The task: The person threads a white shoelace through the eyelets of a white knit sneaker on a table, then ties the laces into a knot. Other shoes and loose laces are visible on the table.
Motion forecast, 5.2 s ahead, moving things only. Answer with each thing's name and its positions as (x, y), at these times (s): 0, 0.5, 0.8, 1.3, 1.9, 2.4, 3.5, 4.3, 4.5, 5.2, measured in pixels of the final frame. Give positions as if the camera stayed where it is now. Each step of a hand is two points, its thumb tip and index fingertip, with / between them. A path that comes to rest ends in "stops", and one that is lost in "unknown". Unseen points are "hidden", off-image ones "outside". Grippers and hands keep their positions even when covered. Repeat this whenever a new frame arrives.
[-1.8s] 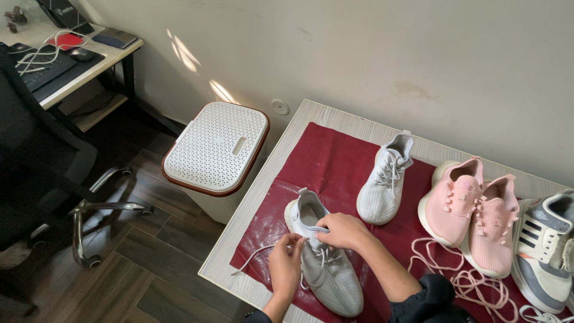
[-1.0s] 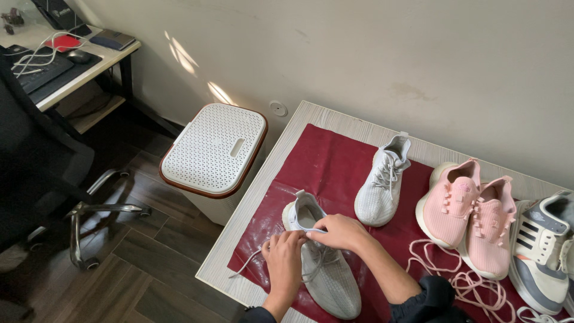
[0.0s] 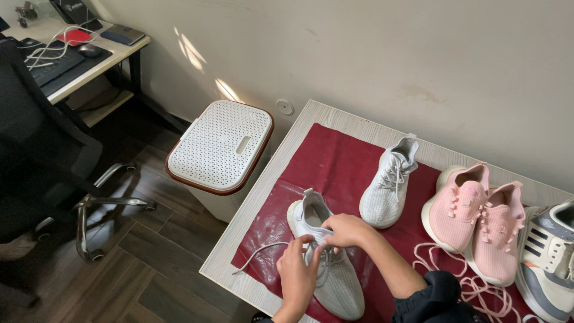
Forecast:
left hand: (320, 249)/(310, 239) (306, 245)/(300, 238) (305, 244)/(302, 241) (308, 242)/(307, 239) (308, 244)/(307, 230) (303, 242)/(305, 231) (320, 254)/(305, 233) (319, 253)/(312, 253) (320, 258)/(314, 260) (314, 259)/(317, 239)
right hand: (326, 243)/(323, 241) (322, 241)/(316, 237) (319, 218)/(322, 230) (322, 239)/(315, 236) (325, 240)/(319, 237) (331, 231)/(324, 227) (321, 240)/(318, 237) (316, 226)/(315, 228) (325, 245)/(329, 236) (335, 268)/(326, 256)

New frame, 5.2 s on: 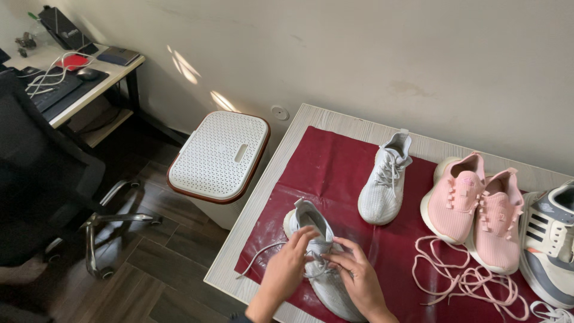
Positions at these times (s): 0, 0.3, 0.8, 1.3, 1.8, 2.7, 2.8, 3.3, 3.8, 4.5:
white shoelace: (318, 261) (322, 257) (333, 254) (321, 266) (322, 263) (327, 258) (324, 257) (327, 250) (325, 257) (332, 258)
left hand: (312, 258)/(313, 238) (295, 246)/(304, 241) (291, 251)/(301, 240) (298, 277)/(301, 273) (292, 282)/(291, 277) (299, 280)/(295, 257) (307, 265)/(304, 236) (303, 249)/(308, 238) (314, 253)/(309, 240) (320, 263)/(324, 234)
right hand: (335, 266)/(325, 255) (354, 259)/(346, 252) (396, 248)/(384, 247) (322, 279)/(324, 260) (334, 252)/(333, 249) (338, 240)/(332, 239) (337, 239)/(331, 239) (359, 231)/(350, 233) (347, 241)/(341, 247) (350, 257)/(343, 254)

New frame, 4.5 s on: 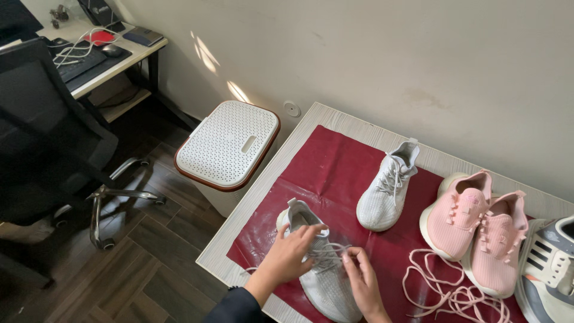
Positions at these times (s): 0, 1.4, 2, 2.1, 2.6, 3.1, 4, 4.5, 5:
white knit sneaker: (319, 265) (321, 262) (291, 274) (291, 272) (298, 258) (296, 256) (296, 258) stops
white shoelace: (327, 256) (344, 230) (326, 256) (325, 254) (334, 253) (315, 258) (309, 257) stops
left hand: (315, 259)/(323, 231) (329, 247)/(317, 229) (303, 261)/(301, 257) (303, 259)/(304, 253) (308, 242)/(313, 235) (309, 235)/(305, 231) (312, 237)/(306, 234) (313, 240)/(305, 234) (315, 243)/(306, 234)
right hand: (345, 257)/(339, 254) (396, 178)/(377, 181) (378, 185)/(376, 185) (379, 185)/(374, 183) (376, 191)/(368, 186) (329, 240)/(328, 234) (319, 246)/(322, 238) stops

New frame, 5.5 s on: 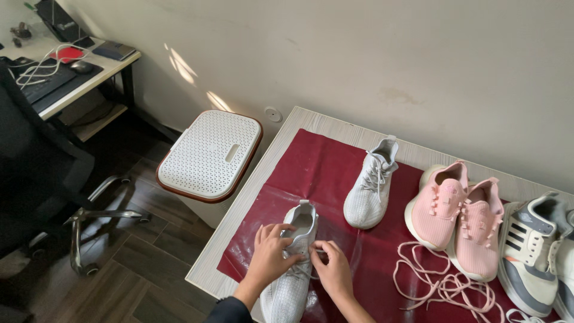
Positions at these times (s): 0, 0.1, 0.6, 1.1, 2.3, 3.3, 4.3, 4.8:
white knit sneaker: (291, 266) (292, 266) (291, 267) (290, 267) (290, 270) (297, 264) (306, 265) (312, 261)
white shoelace: (302, 266) (303, 267) (303, 270) (303, 271) (302, 270) (303, 259) (310, 259) (310, 249)
left hand: (301, 260)/(292, 249) (304, 260)/(293, 251) (305, 261)/(295, 249) (306, 262)/(296, 250) (306, 253)/(295, 231) (286, 260)/(282, 258) (287, 272)/(282, 282) (265, 228)/(282, 230)
right hand: (312, 249)/(314, 247) (312, 250)/(315, 248) (315, 250)/(316, 248) (316, 253)/(314, 252) (306, 261)/(312, 255) (319, 237)/(324, 245) (329, 238)/(332, 248) (332, 239)/(335, 249)

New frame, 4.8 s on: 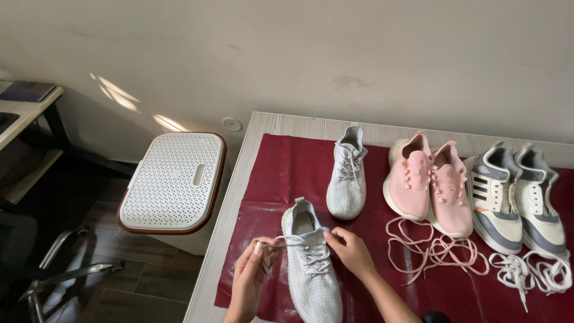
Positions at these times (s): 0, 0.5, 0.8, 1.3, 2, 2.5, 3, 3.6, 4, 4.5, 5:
white knit sneaker: (312, 263) (311, 259) (311, 259) (311, 261) (309, 264) (311, 265) (311, 264) (317, 259) (319, 258) (320, 257) (324, 258)
white shoelace: (307, 251) (305, 255) (312, 257) (309, 252) (310, 259) (311, 259) (311, 259) (311, 259) (311, 246) (317, 250) (321, 239)
left hand: (258, 244)/(276, 242) (279, 234)/(294, 236) (309, 254)/(298, 243) (304, 252)/(299, 250) (303, 242)/(299, 238) (307, 255)/(278, 229) (335, 308)/(285, 262) (327, 277)/(295, 259) (304, 248)/(299, 237) (312, 244)/(306, 242) (323, 264)/(318, 257)
right hand: (325, 235)/(330, 243) (324, 251)/(329, 256) (318, 240)/(319, 246) (316, 229)/(318, 225) (325, 252)/(320, 238) (322, 245)/(315, 238) (301, 247)/(311, 253) (320, 228)/(320, 224) (325, 251)/(328, 246) (321, 266)/(323, 245) (334, 219)/(326, 227)

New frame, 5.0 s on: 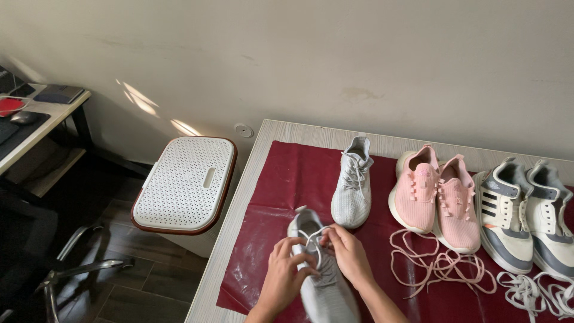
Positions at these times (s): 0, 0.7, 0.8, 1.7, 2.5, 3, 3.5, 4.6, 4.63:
white knit sneaker: (318, 267) (310, 261) (308, 260) stops
white shoelace: (315, 249) (305, 247) (303, 245) (308, 229) (305, 247) (310, 249) (310, 246) (315, 233) (315, 233)
left hand: (316, 273)/(312, 266) (317, 260)/(312, 249) (309, 253)/(303, 248) (291, 249)/(291, 243) (269, 251)/(278, 255) (266, 252)/(273, 256) (272, 246)/(281, 250) (308, 237)/(312, 235) (307, 240)/(310, 238)
right hand: (330, 229)/(322, 237) (311, 235)/(302, 235) (319, 235)/(309, 236) (357, 208)/(343, 207) (324, 257)/(317, 260) (351, 250)/(344, 256) (352, 250)/(337, 252) (313, 250)/(306, 252) (313, 250)/(308, 250)

